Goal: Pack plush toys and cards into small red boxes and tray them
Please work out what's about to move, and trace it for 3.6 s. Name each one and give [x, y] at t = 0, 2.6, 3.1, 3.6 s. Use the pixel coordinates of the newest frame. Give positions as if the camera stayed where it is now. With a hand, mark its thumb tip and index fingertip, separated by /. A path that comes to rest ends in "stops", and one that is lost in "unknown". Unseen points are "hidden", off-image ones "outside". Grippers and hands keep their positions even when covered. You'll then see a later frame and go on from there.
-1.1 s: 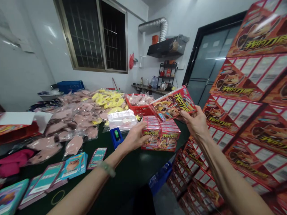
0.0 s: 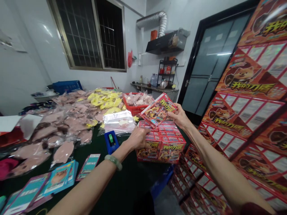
left hand: [151, 148]/[151, 135] [154, 145]/[142, 126] unknown
right hand: [168, 112]/[172, 105] [130, 138]/[131, 120] [153, 130]/[154, 119] [184, 111]/[184, 107]

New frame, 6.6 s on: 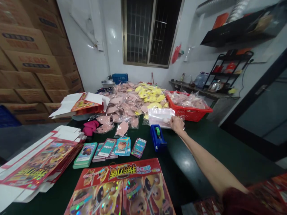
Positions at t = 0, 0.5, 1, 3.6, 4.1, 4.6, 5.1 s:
clear plastic bag: hidden [164, 112] [131, 139] [143, 144] [145, 138] [147, 138] [149, 139]
clear plastic bag: hidden hidden hidden [187, 155] [177, 143] [173, 134] [180, 140]
right hand: [168, 124]/[170, 122] [167, 106]/[169, 106] [148, 101]/[149, 108] [174, 147]/[175, 137] [166, 138]/[169, 130] [162, 126]/[166, 126] [171, 131]/[171, 132]

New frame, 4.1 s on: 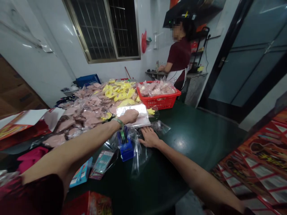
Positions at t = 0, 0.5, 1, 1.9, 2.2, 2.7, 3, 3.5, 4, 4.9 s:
clear plastic bag: [111, 149] [115, 148] [118, 147] [119, 140] [120, 140] [128, 139] [119, 134] hidden hidden hidden
clear plastic bag: [147, 143] [144, 133] [149, 140] [152, 135] [155, 122] [154, 133] stops
right hand: [137, 140]/[141, 128] [133, 126]/[139, 124] [143, 129]/[143, 130] [145, 135]/[150, 130] [143, 120]/[144, 119] [155, 117]/[157, 118] [155, 107]/[155, 108] unknown

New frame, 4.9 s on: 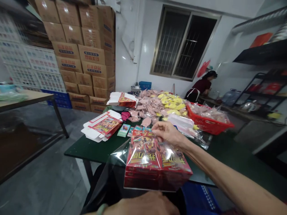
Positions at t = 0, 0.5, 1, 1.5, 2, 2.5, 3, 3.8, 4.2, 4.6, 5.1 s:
clear plastic bag: [141, 167] [158, 155] [156, 151] [159, 160] [163, 148] [156, 149] [154, 150] [154, 153] [158, 156] [156, 150] [157, 150]
left hand: outside [152, 137]/[150, 139] [145, 129]/[143, 131] [143, 139]/[141, 149] [151, 131]/[151, 134] [149, 133]/[149, 139] [150, 132]/[152, 137] [150, 133]/[151, 137] [148, 132]/[148, 137] [153, 134]/[155, 142] [154, 134]/[156, 141]
right hand: [152, 132]/[154, 133] [157, 132]/[152, 123] [146, 125]/[143, 119] [178, 142]/[178, 142] [161, 124]/[161, 115] [153, 132]/[151, 132] [152, 133]/[151, 136] [151, 135]/[149, 137] [153, 134]/[151, 133] [156, 135]/[152, 134] [157, 135]/[153, 133]

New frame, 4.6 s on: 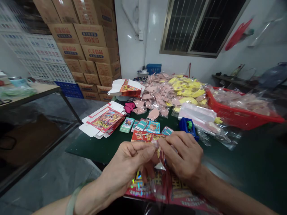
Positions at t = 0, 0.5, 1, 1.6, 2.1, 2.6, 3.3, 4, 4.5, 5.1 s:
clear plastic bag: [162, 179] [164, 181] [165, 184] [164, 193] [164, 191] [166, 190] [171, 193] [174, 185] [164, 191] [158, 186]
left hand: [158, 151]/[161, 164] [160, 149]/[162, 160] [160, 153]/[162, 165] [159, 161]/[159, 174] [158, 160]/[161, 172] [159, 163]/[162, 172] [161, 160]/[165, 171] [161, 160]/[156, 162] [157, 152]/[156, 158] [153, 150]/[154, 165]
right hand: [163, 148]/[157, 144] [164, 149]/[158, 144] [161, 151]/[153, 149] [161, 152]/[162, 162] [161, 156]/[161, 163] [163, 147]/[162, 154] [162, 158]/[162, 162] [172, 139]/[174, 145] [160, 150]/[159, 156] [157, 146]/[158, 154]

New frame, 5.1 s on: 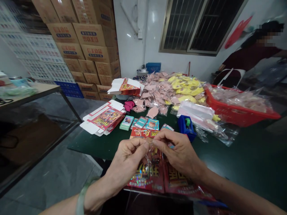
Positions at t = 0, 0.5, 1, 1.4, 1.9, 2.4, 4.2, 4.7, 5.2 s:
clear plastic bag: [155, 176] [154, 179] [155, 188] [154, 186] [155, 186] [157, 186] [165, 188] [169, 191] [168, 175]
left hand: [150, 143]/[151, 157] [144, 151]/[144, 150] [154, 152]/[156, 163] [154, 151]/[156, 158] [157, 154]/[163, 159] [154, 154]/[161, 157] [157, 151]/[150, 141] [157, 153]/[149, 140] [142, 147]/[136, 137]
right hand: [154, 141]/[155, 148] [161, 151]/[156, 152] [163, 158]/[156, 156] [161, 154]/[156, 154] [158, 148]/[154, 152] [156, 154]/[158, 155] unknown

